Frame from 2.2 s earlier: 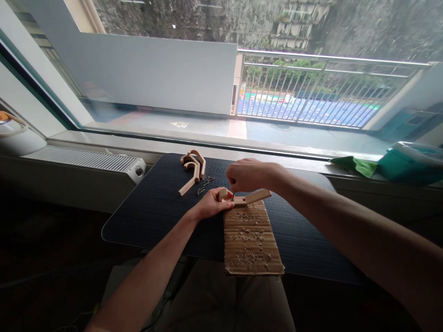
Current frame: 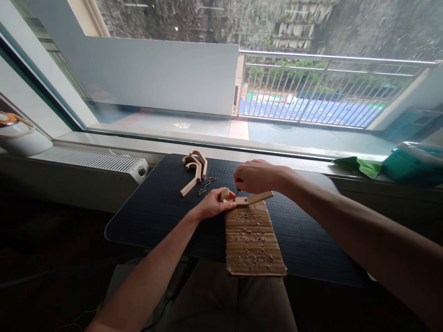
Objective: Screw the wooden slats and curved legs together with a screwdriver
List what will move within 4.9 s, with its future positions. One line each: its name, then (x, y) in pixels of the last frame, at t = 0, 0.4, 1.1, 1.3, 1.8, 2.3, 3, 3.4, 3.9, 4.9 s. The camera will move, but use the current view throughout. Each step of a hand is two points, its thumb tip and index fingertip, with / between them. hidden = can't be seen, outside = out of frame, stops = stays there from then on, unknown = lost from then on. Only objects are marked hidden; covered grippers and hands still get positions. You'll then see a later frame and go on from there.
left hand: (237, 205)/(234, 200) (237, 206)/(233, 200) (237, 204)/(234, 189) (237, 204)/(234, 197) (235, 207)/(232, 202) stops

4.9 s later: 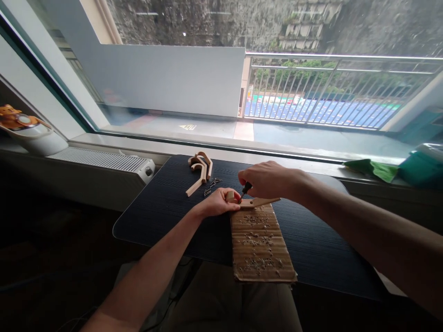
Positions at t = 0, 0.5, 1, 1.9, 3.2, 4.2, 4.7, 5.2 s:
black-handled screwdriver: (247, 187) hidden hidden (241, 191) (242, 191) (241, 193) stops
right hand: (249, 191)/(247, 189) (244, 194)/(244, 193) (234, 198)/(236, 200) (244, 192)/(245, 193) (249, 191)/(245, 194) (247, 196)/(245, 193) (251, 192)/(249, 197) (252, 192)/(247, 197)

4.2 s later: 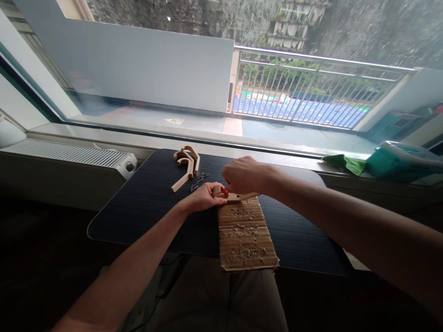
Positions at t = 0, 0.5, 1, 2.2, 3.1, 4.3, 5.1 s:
black-handled screwdriver: (228, 185) (228, 187) (228, 187) (264, 175) (266, 171) (237, 181) (229, 177)
left hand: (228, 202)/(226, 199) (228, 202)/(225, 198) (228, 202)/(224, 198) (232, 205)/(229, 187) (230, 202)/(226, 197) stops
right hand: (233, 188)/(232, 186) (237, 184)/(235, 189) (238, 184)/(233, 189) (259, 181)/(258, 184) (266, 178)/(263, 172) (236, 186)/(232, 190) (232, 183)/(226, 184)

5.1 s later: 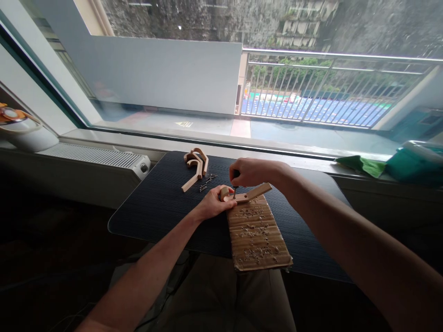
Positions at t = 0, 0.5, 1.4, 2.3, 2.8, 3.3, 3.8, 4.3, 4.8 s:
black-handled screwdriver: (236, 178) (239, 179) (239, 180) (239, 181) (239, 182) (239, 182) (245, 185) (272, 212) (279, 211)
curved wooden leg: (244, 196) (246, 196) (245, 196) (245, 196) (245, 197) (245, 197) (246, 198) (267, 202) (267, 202)
brown cardboard sheet: (256, 231) (256, 231) (256, 231) (256, 231) (256, 231) (256, 231) (257, 231) (258, 233) (239, 232)
left hand: (236, 203)/(233, 196) (237, 203)/(232, 198) (237, 202)/(232, 198) (237, 202)/(233, 198) (236, 202)/(232, 198) (237, 203)/(233, 198) (237, 203)/(233, 199) (233, 210)/(223, 203) (236, 201)/(232, 195)
right hand: (239, 183)/(234, 185) (240, 187)/(237, 188) (237, 179)/(237, 181) (241, 181)/(240, 182) (245, 182)/(238, 182) (246, 183)/(237, 183) (251, 187)/(248, 188) (272, 215)/(268, 210) (281, 215)/(275, 211)

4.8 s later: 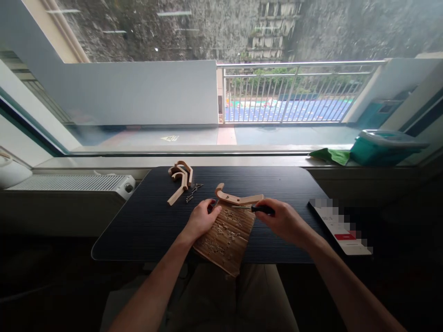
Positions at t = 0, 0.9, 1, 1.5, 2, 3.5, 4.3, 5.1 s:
black-handled screwdriver: (257, 208) (254, 195) (253, 194) (244, 188) (239, 185) (224, 186) (223, 189) (228, 185)
curved wooden leg: (237, 200) (232, 203) (233, 202) (233, 197) (235, 198) (229, 197) stops
left hand: (220, 205)/(217, 201) (222, 199)/(224, 186) (223, 201)/(224, 189) (226, 200)/(225, 194) (226, 198)/(223, 184) (224, 201)/(222, 191) stops
right hand: (258, 212)/(254, 209) (253, 197)/(250, 197) (252, 198)/(250, 197) (245, 190)/(241, 188) (238, 188)/(236, 190) (226, 186)/(224, 187) (220, 184)/(222, 185) (232, 183)/(226, 184)

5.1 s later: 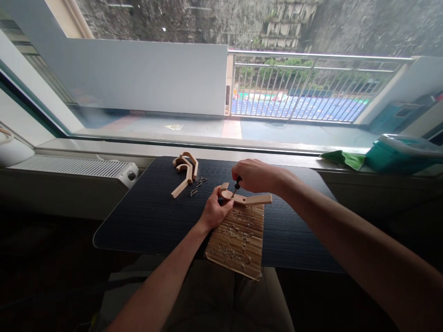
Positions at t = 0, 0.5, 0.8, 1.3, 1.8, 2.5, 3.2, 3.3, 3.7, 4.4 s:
right hand: (242, 182)/(235, 183) (233, 180)/(235, 180) (234, 182)/(237, 182) (238, 182)/(235, 181) (235, 183)/(233, 179) (235, 182)/(234, 179) (237, 183)/(235, 180) (238, 182)/(236, 182) (233, 182)/(236, 180) (233, 182)/(233, 181)

